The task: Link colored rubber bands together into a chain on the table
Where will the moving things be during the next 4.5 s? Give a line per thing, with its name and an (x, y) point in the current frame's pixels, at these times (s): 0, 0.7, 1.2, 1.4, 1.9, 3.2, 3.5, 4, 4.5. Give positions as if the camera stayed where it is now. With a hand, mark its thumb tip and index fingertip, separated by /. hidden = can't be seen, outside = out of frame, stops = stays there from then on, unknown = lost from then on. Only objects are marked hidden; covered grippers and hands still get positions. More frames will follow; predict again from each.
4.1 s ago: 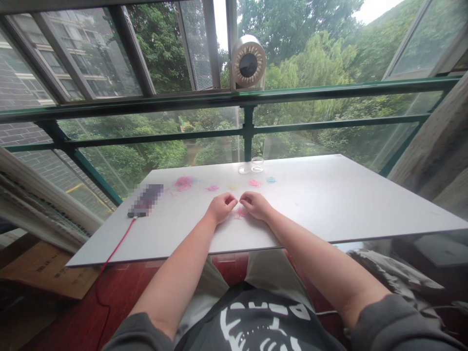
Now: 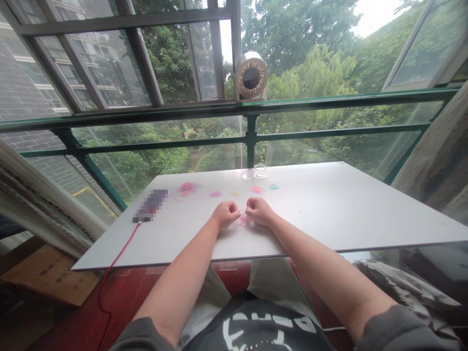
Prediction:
pink rubber band: (243, 213) (243, 214) (243, 215) (243, 214) (246, 212) (243, 215) (243, 210) (257, 194) (260, 192)
right hand: (250, 211)/(251, 211) (249, 212)/(250, 212) (249, 212)/(251, 212) (248, 215)/(249, 215) (256, 205)/(256, 207) (249, 212)/(249, 212) (249, 210)/(249, 211) (259, 195)/(258, 197) (262, 191)/(261, 192)

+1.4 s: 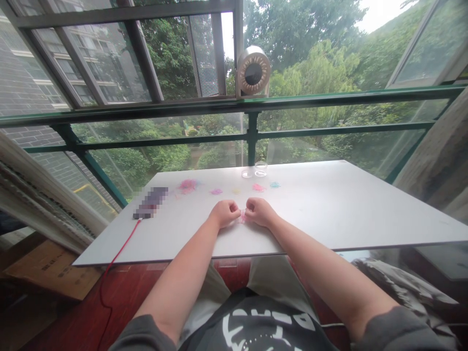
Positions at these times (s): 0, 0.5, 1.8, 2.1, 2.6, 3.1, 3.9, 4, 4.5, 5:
pink rubber band: (244, 212) (247, 210) (243, 213) (243, 207) (258, 192) (260, 190) (262, 187) (262, 186) hidden hidden
right hand: (249, 213)/(250, 212) (256, 203)/(257, 204) (249, 210)/(250, 210) (250, 208)/(249, 209) (260, 193)/(258, 195) (263, 189)/(262, 190) (266, 189)/(261, 188) (268, 188)/(262, 187) (248, 217)/(248, 213) (251, 212)/(248, 213)

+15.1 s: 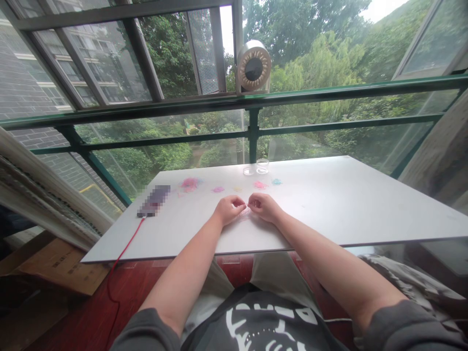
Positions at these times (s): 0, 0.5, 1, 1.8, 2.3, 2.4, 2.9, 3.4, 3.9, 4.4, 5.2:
pink rubber band: (247, 206) (250, 199) (245, 200) (246, 202) (245, 200) (244, 199) (243, 190) (243, 193) (244, 193) (256, 179) (259, 183)
left hand: (245, 207)/(244, 206) (245, 204)/(245, 205) (238, 200)/(239, 201) (244, 205)/(245, 204) (243, 200)/(243, 201) (243, 198)/(242, 199) (243, 190)/(242, 193) (244, 196)/(243, 195) (245, 195)/(243, 195) (244, 201)/(245, 200) (248, 209)/(249, 212)
right hand: (251, 206)/(251, 207) (256, 198)/(255, 199) (254, 202)/(253, 203) (250, 204)/(249, 205) (249, 203)/(249, 203) (248, 201)/(248, 202) (245, 190)/(246, 193) (245, 192)/(246, 195) (246, 193)/(248, 196) (257, 178)/(258, 180) (261, 184)/(260, 186)

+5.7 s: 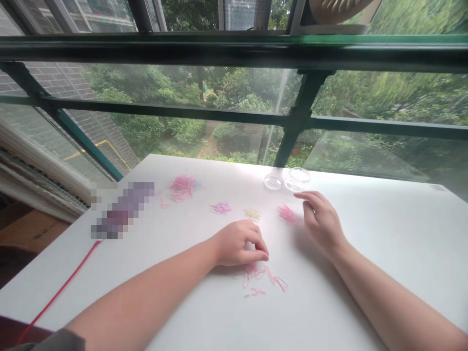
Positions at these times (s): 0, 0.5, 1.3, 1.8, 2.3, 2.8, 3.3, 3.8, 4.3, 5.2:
pink rubber band: (267, 259) (260, 223) (264, 232) (262, 228) (262, 230) (257, 225) (260, 240) (264, 245) (262, 246) (260, 243)
left hand: (268, 258)/(267, 260) (259, 228)/(259, 223) (267, 239)/(264, 230) (263, 232)/(262, 227) (259, 234)/(259, 232) (253, 222)/(251, 222) (257, 242)/(257, 243) (256, 253)/(256, 254) (255, 254)/(256, 253) (256, 246)/(256, 243)
right hand: (306, 204)/(294, 197) (268, 238)/(265, 230) (269, 236)/(269, 240) (266, 234)/(264, 237) (266, 234)/(266, 239) (268, 239)/(268, 243) (270, 250)/(269, 254) (274, 238)/(277, 245) (269, 238)/(274, 246) (267, 245)/(272, 253)

